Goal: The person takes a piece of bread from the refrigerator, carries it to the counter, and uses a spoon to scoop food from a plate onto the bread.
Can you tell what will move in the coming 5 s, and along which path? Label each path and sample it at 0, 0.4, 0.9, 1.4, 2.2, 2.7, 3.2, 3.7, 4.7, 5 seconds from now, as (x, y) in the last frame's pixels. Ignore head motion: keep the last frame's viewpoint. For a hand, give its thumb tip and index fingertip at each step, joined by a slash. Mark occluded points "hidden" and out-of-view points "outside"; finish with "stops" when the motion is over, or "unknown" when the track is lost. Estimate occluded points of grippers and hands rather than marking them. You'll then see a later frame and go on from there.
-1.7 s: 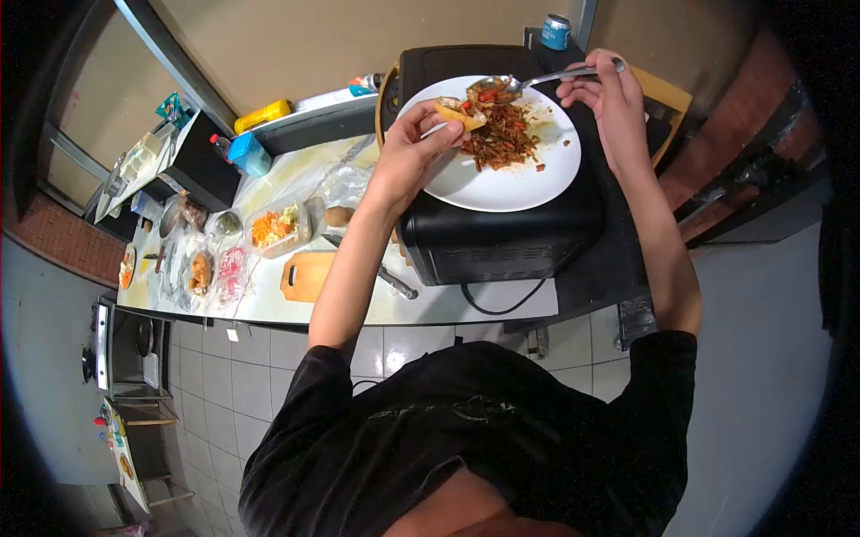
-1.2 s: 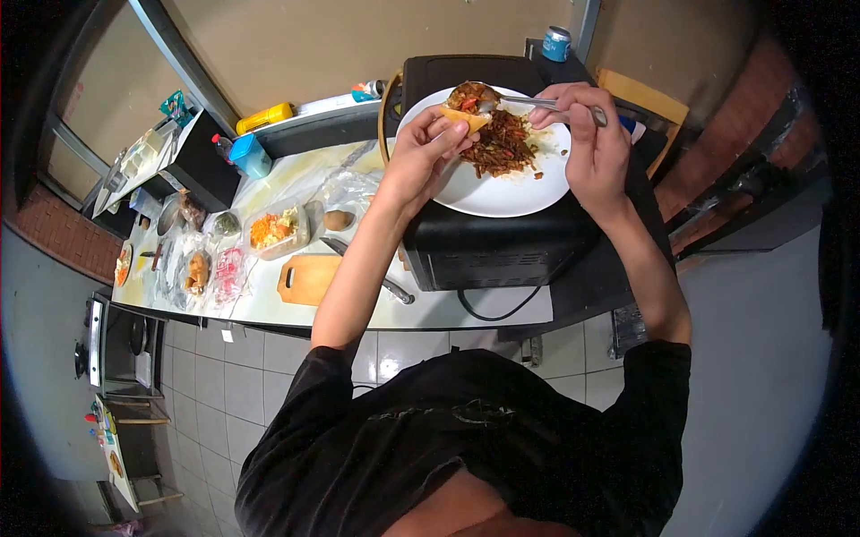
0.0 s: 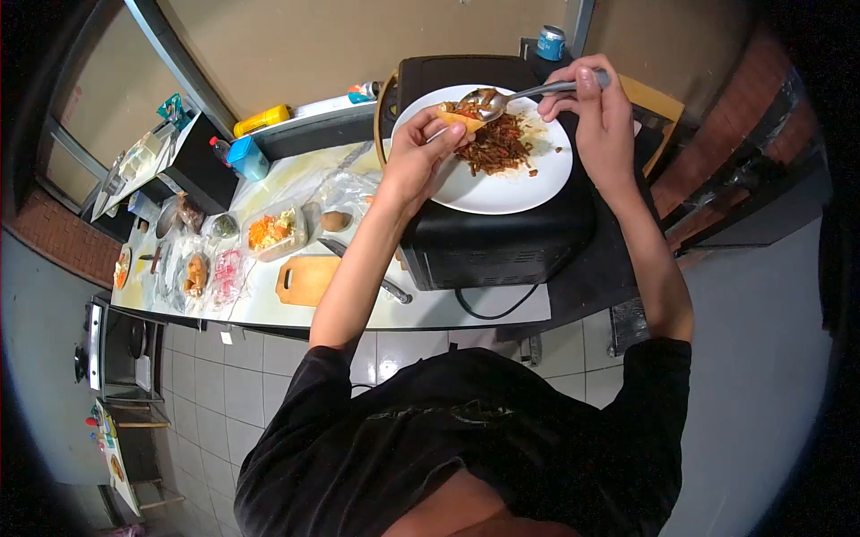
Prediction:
metal spoon: (535, 91) (542, 73) (543, 75) (525, 82) (525, 78) (542, 75) (533, 90) (539, 90) stops
right hand: (583, 67)/(563, 74) (604, 55)/(578, 55) (601, 51)/(578, 53) (581, 43)/(562, 54) (576, 45)/(556, 53) (605, 57)/(581, 56) (591, 83)/(569, 79) (582, 102)/(576, 93) (605, 59)/(580, 68) (597, 62)/(575, 68)

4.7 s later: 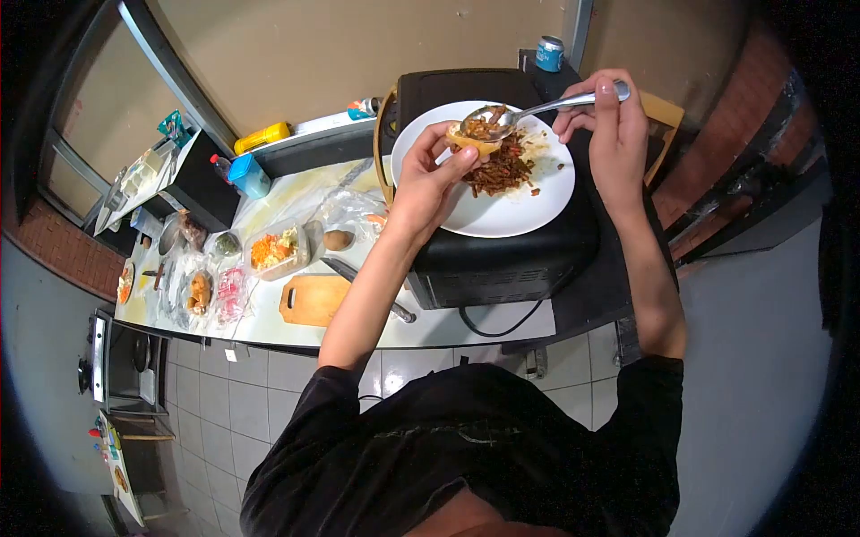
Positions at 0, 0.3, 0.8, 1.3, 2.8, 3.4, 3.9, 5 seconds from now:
piece of bread with filling: (473, 140) (474, 142) (471, 138) (478, 135) (387, 145) (395, 145) (393, 145) (384, 147)
metal spoon: (543, 107) (543, 108) (563, 111) (550, 104) (509, 105) (518, 102) (477, 105) (487, 105)
left hand: (472, 146)/(468, 125) (473, 148)/(469, 129) (468, 146)/(463, 124) (471, 142)/(472, 125) (381, 154)/(381, 134) (389, 154)/(390, 134) (387, 154)/(385, 134) (378, 156)/(379, 138)
right hand: (608, 76)/(583, 85) (600, 80)/(577, 86) (626, 91)/(601, 94) (602, 94)/(583, 93) (533, 64)/(523, 79) (544, 64)/(535, 77) (496, 66)/(491, 81) (504, 53)/(497, 73)

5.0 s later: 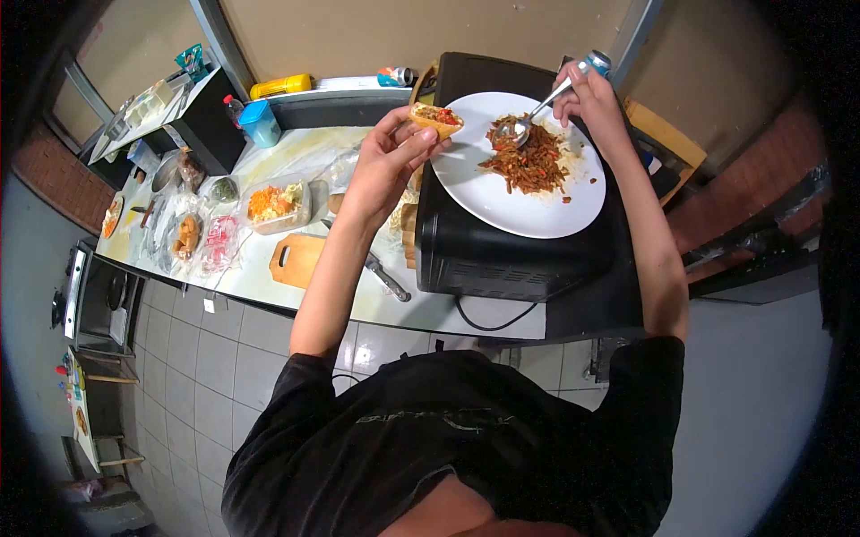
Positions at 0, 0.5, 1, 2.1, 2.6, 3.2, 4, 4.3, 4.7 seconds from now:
piece of bread with filling: (437, 119) (427, 122) (419, 127) (416, 222) (400, 220) (392, 220) (423, 142) (408, 132) (415, 135)
metal spoon: (543, 105) (524, 106) (527, 124) (559, 164) (547, 199) (538, 184) (522, 169) (512, 162) (512, 158)
left hand: (430, 127)/(431, 109) (422, 129)/(422, 110) (415, 135)/(412, 114) (406, 228)/(412, 198) (389, 229)/(399, 195) (381, 228)/(387, 195) (409, 147)/(421, 121) (400, 139)/(410, 115) (403, 139)/(416, 117)
right hand: (574, 60)/(561, 77) (539, 60)/(532, 78) (538, 76)/(535, 91) (611, 130)/(601, 140) (586, 170)/(583, 180) (581, 157)/(574, 167) (567, 147)/(561, 154) (562, 139)/(557, 144) (558, 135)/(551, 142)

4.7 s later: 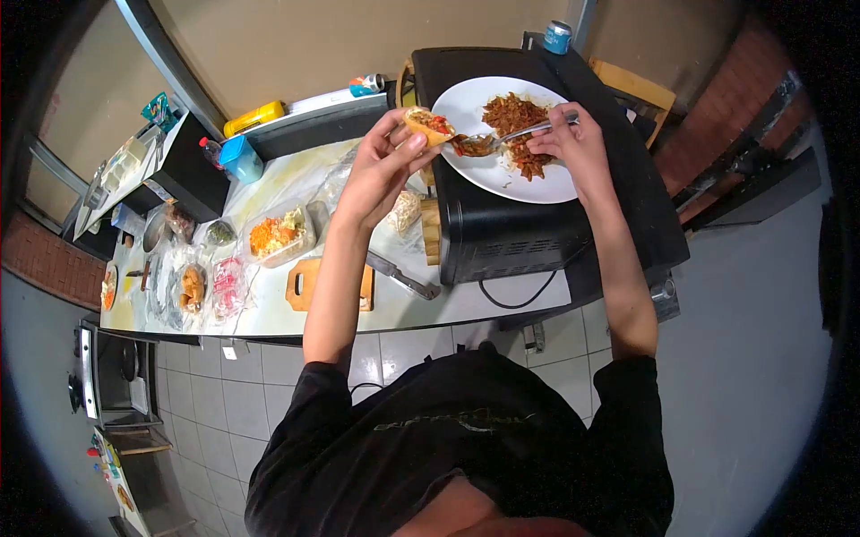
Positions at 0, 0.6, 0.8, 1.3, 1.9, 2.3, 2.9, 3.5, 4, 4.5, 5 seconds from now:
piece of bread with filling: (429, 128) (458, 115) (455, 113) (446, 111) (462, 103) (468, 107) (462, 117) (513, 107) (525, 108) stops
metal spoon: (516, 134) (516, 133) (518, 135) (515, 119) (524, 126) (515, 127) (559, 97) (588, 84) (609, 94) (614, 84) (606, 94)
left hand: (420, 133)/(425, 110) (448, 116)/(447, 107) (447, 116)/(445, 104) (441, 117)/(436, 101) (458, 106)/(448, 91) (467, 108)/(459, 95) (456, 121)/(452, 100) (511, 114)/(502, 99) (523, 114)/(517, 94) stops
right hand: (554, 104)/(548, 113) (548, 102)/(542, 109) (552, 105)/(544, 113) (549, 93)/(543, 98) (554, 94)/(553, 102) (546, 98)/(545, 103) (604, 76)/(594, 83) (631, 66)/(619, 69) (636, 91)/(634, 89) (657, 79)/(645, 78) (657, 76)/(641, 79)

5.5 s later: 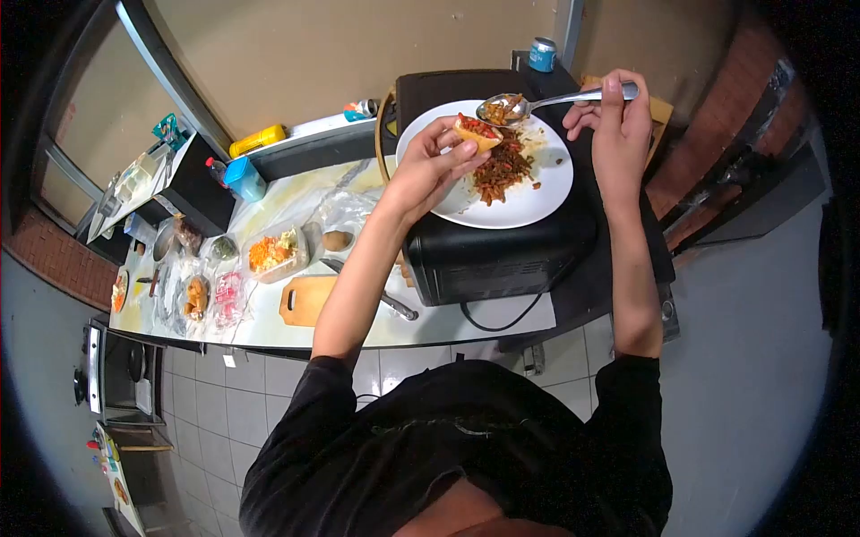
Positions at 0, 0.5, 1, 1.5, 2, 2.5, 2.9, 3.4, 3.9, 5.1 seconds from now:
piece of bread with filling: (477, 133) (486, 136) (477, 127) (485, 128) (459, 117) (444, 121) (436, 123) (468, 142) (440, 125) (426, 133)
metal spoon: (556, 101) (526, 86) (554, 80) (539, 84) (576, 125) (565, 153) (562, 165) (558, 174) (551, 191) (547, 130)
left hand: (471, 140)/(474, 120) (475, 144)/(478, 125) (474, 132)/(469, 116) (484, 135)/(472, 118) (458, 125)/(449, 108) (427, 126)/(450, 112) (417, 130)/(450, 111) (460, 153)/(464, 119) (431, 138)/(433, 127) (423, 139)/(420, 124)
right hand: (610, 72)/(598, 78) (565, 63)/(553, 62) (597, 59)/(586, 59) (577, 54)/(568, 58) (615, 101)/(604, 106) (598, 126)/(590, 130) (595, 150)/(593, 151) (592, 165)/(598, 166) (536, 240)/(533, 229) (560, 119)/(570, 109)

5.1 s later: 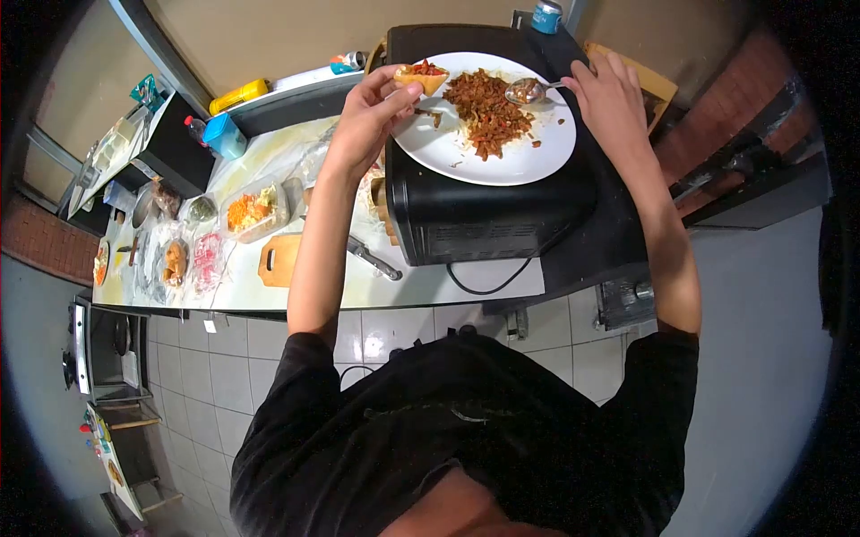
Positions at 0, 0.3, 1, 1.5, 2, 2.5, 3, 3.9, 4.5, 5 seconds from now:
piece of bread with filling: (421, 78) (420, 75) (428, 72) (427, 76) (426, 73) (433, 71) (435, 73) (451, 82) stops
metal spoon: (554, 86) (556, 79) (559, 79) (551, 73) (554, 77) (559, 82) (555, 86) (555, 93) (553, 89) (559, 64)
left hand: (417, 84)/(414, 69) (416, 81)/(413, 67) (423, 78)/(419, 65) (423, 83)/(421, 70) (422, 79)/(418, 65) (427, 75)/(427, 62) (429, 77)/(428, 62) (447, 88)/(440, 67) stops
right hand: (569, 76)/(581, 68) (568, 70)/(579, 62) (573, 71)/(579, 60) (565, 73)/(570, 59) (571, 74)/(578, 62) (575, 77)/(574, 67) (569, 76)/(574, 72) (571, 81)/(578, 79) (568, 79)/(574, 78) (580, 58)/(587, 58)

